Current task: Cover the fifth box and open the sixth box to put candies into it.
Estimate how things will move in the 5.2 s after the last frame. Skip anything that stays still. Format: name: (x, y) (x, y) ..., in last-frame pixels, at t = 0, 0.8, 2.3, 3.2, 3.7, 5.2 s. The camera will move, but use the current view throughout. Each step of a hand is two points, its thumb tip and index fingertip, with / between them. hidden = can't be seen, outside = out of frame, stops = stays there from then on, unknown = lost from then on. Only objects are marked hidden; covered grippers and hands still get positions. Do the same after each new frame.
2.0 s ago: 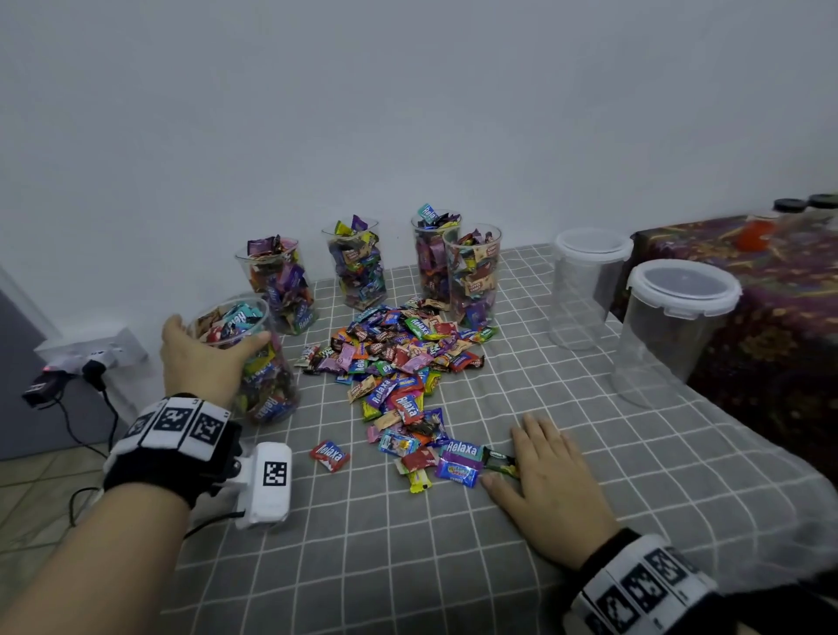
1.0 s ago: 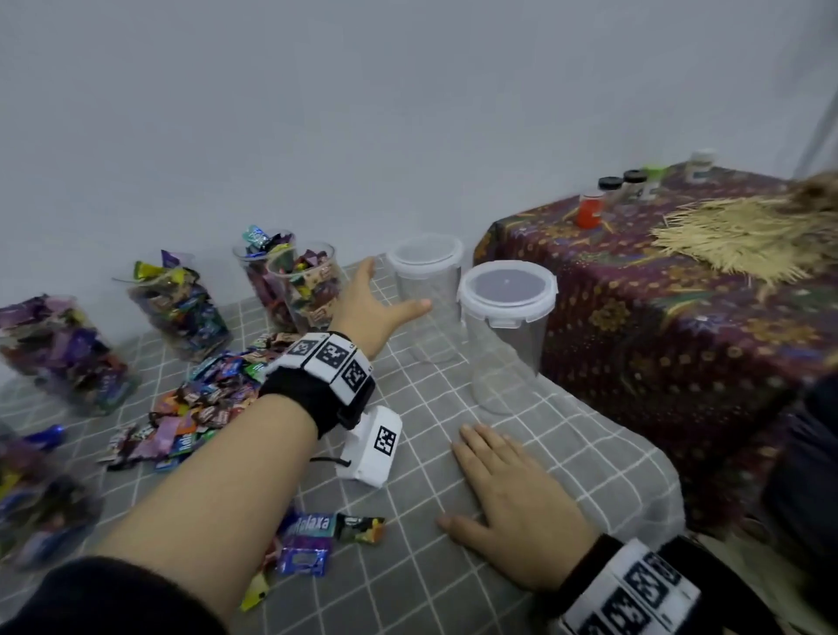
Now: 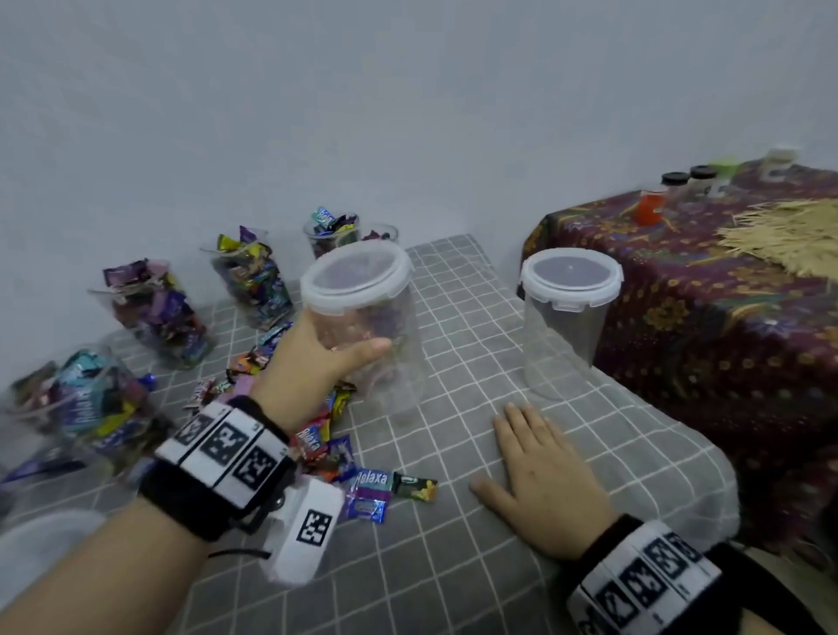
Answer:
clear plastic container: (372, 338) (208, 486) (239, 476) (247, 472) (263, 471) (253, 464)
round translucent white lid: (356, 274) (178, 427) (220, 414) (229, 408) (234, 403) (80, 553)
left hand: (399, 345)/(367, 290) (218, 522)/(195, 411) (157, 418)/(186, 432) (160, 414)/(146, 386) (232, 472)/(218, 334) (150, 562)/(120, 454)
right hand: (478, 478)/(489, 404) (418, 499)/(441, 427) (198, 401)/(275, 393) (190, 519)/(228, 397) (198, 514)/(233, 396) (213, 518)/(218, 397)

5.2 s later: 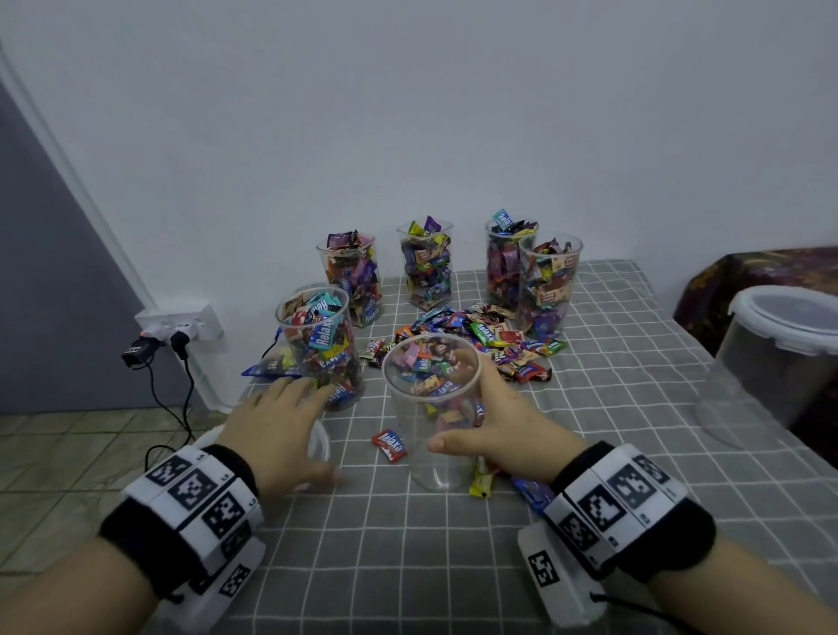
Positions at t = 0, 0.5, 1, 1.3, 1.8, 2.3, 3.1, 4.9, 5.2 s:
round translucent white lid: (288, 443) (268, 431) stops
pile of colorful wrapped candies: (478, 347) (478, 347) (466, 328) (456, 327) (453, 349) (469, 366) (484, 389) hidden (497, 381)
left hand: (354, 463)/(339, 376) (396, 451)/(401, 447) (421, 375)/(423, 378) (441, 336)/(422, 325) (454, 330)/(424, 314) (454, 358)/(445, 339) (438, 343)/(412, 327) unknown
right hand: (425, 441)/(437, 348) (502, 509)/(468, 491) (498, 377)/(490, 384) (460, 311)/(477, 294) (439, 309)/(454, 303) (447, 346)/(449, 344) (459, 314)/(477, 303) unknown

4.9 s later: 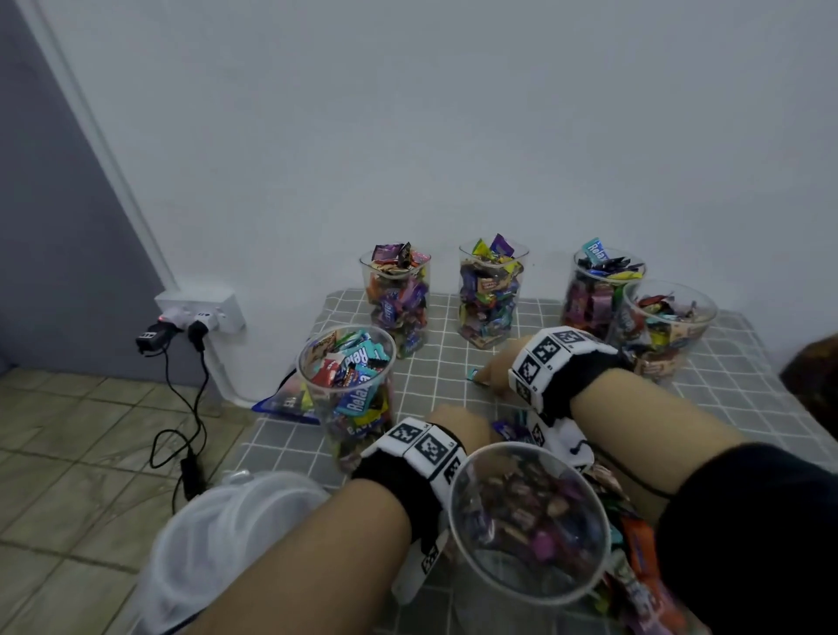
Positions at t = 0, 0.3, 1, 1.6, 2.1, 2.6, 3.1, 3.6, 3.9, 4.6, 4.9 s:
clear plastic container: (521, 547) (521, 547) (521, 547) (521, 547) (521, 547) (521, 547) (521, 547) (504, 545) (508, 544) (532, 575) (525, 557)
pile of colorful wrapped candies: hidden (595, 508) outside outside stops
handful of wrapped candies: hidden hidden hidden (612, 476) (630, 441) (550, 448) (541, 496) outside outside outside outside
handful of candies with teal wrapper: hidden hidden hidden hidden (462, 398) (457, 382) (458, 371) (494, 384) (521, 425) (523, 619) (521, 605)

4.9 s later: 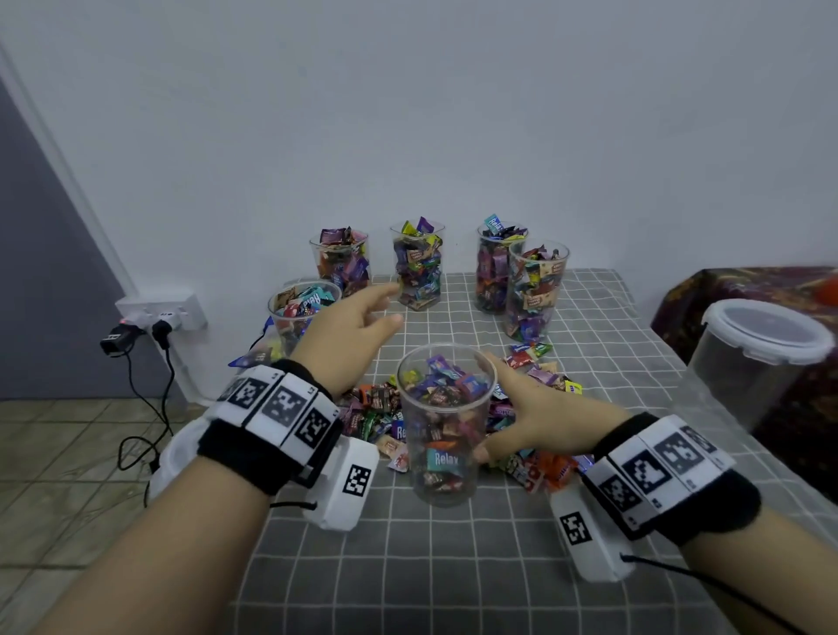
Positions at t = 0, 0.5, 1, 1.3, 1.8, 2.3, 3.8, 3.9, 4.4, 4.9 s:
handful of wrapped candies: hidden hidden hidden hidden (502, 397) (515, 371) (453, 375) (453, 383) (446, 451) (447, 454)
left hand: (400, 313)/(401, 282) (427, 410)/(402, 402) (412, 425)/(398, 404) (401, 405)/(400, 406) (397, 387)/(395, 391) (414, 379)/(405, 382) (407, 376)/(404, 382) (407, 377)/(403, 381) (411, 379)/(406, 380) (388, 326)/(394, 325)
right hand: (465, 457)/(467, 348) (486, 447)/(494, 365) (480, 444)/(475, 396) (485, 420)/(480, 399) (492, 393)/(475, 383) (511, 369)/(493, 352) (467, 378)/(427, 360) (472, 375)/(432, 354) (434, 422)/(460, 334) (430, 418)/(461, 338)

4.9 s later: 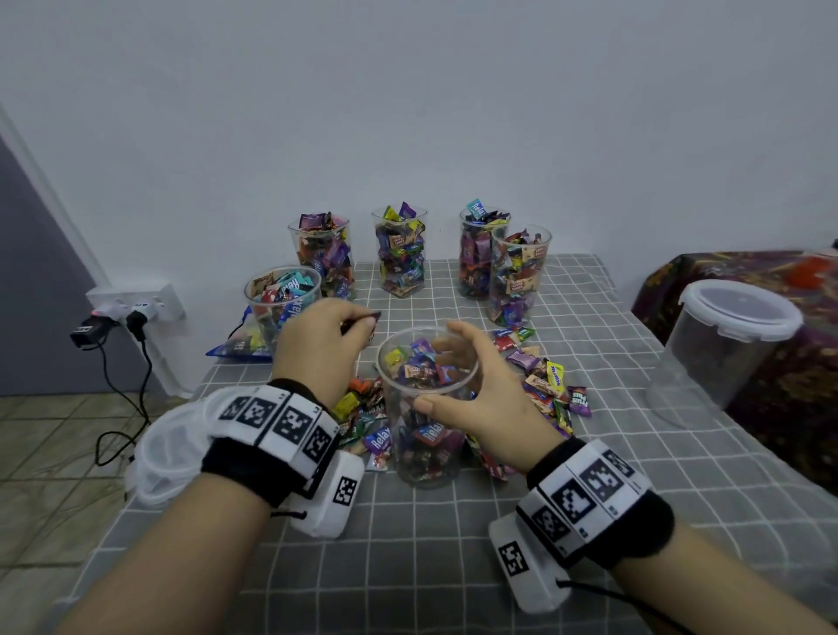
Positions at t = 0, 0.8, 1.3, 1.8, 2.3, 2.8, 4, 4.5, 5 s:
pile of colorful wrapped candies: (530, 390) (530, 390) (530, 390) (530, 390) (489, 416) (483, 415) (485, 428) stops
handful of wrapped candies: (363, 321) (435, 340) (430, 447) stops
handful of wrapped candies: hidden hidden hidden hidden hidden (493, 417) (497, 297) (440, 330) (439, 345)
left hand: (368, 310)/(374, 309) (444, 335)/(454, 327) (421, 328)/(429, 302) (388, 377)/(378, 350) (377, 429)/(382, 399) (380, 395)/(383, 393) (388, 381)/(385, 382) (391, 382)/(389, 386) (390, 383)/(383, 389)
right hand: (411, 401)/(442, 321) (410, 401)/(439, 327) (407, 404)/(439, 336) (479, 427)/(475, 352) (512, 419)/(502, 371) (495, 438)/(478, 388) (487, 295)/(484, 284) (430, 339)/(423, 331) (412, 352)/(419, 337)

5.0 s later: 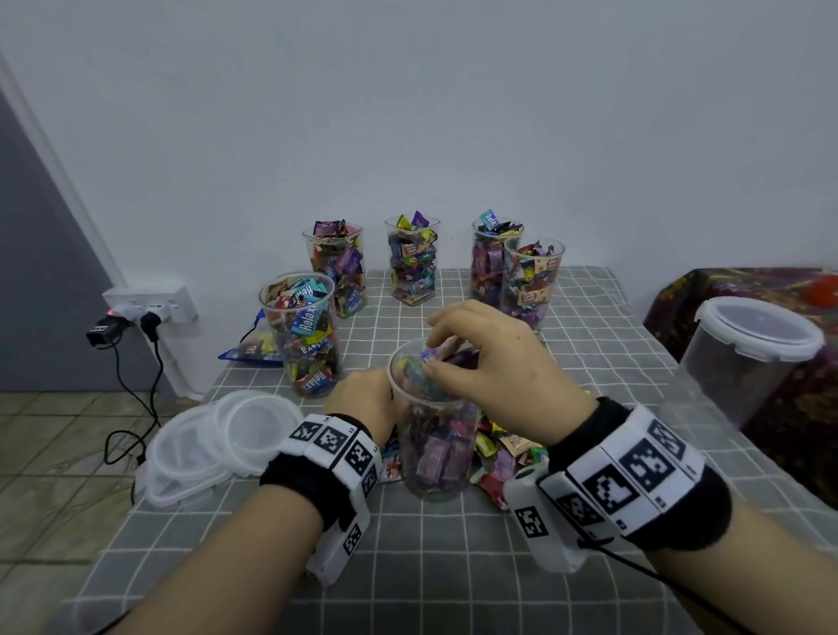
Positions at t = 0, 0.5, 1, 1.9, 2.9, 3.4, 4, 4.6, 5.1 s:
pile of colorful wrapped candies: (498, 449) (498, 449) (498, 449) (498, 449) (493, 429) (488, 429) (483, 428) (498, 425) (498, 425)
handful of wrapped candies: (452, 356) (441, 426) hidden hidden hidden hidden hidden hidden hidden
handful of wrapped candies: hidden hidden (378, 307) (435, 368) hidden hidden hidden hidden hidden
handful of wrapped candies: hidden hidden hidden hidden hidden hidden hidden (498, 388) (496, 311)
left hand: (400, 392)/(393, 398) (402, 397)/(401, 400) (375, 329)/(386, 330) (453, 367)/(463, 377) (400, 431)/(387, 380) unknown
right hand: (425, 363)/(432, 347) (427, 408)/(448, 323) (432, 406)/(448, 331) (430, 411)/(440, 343) (514, 487)/(479, 381) unknown

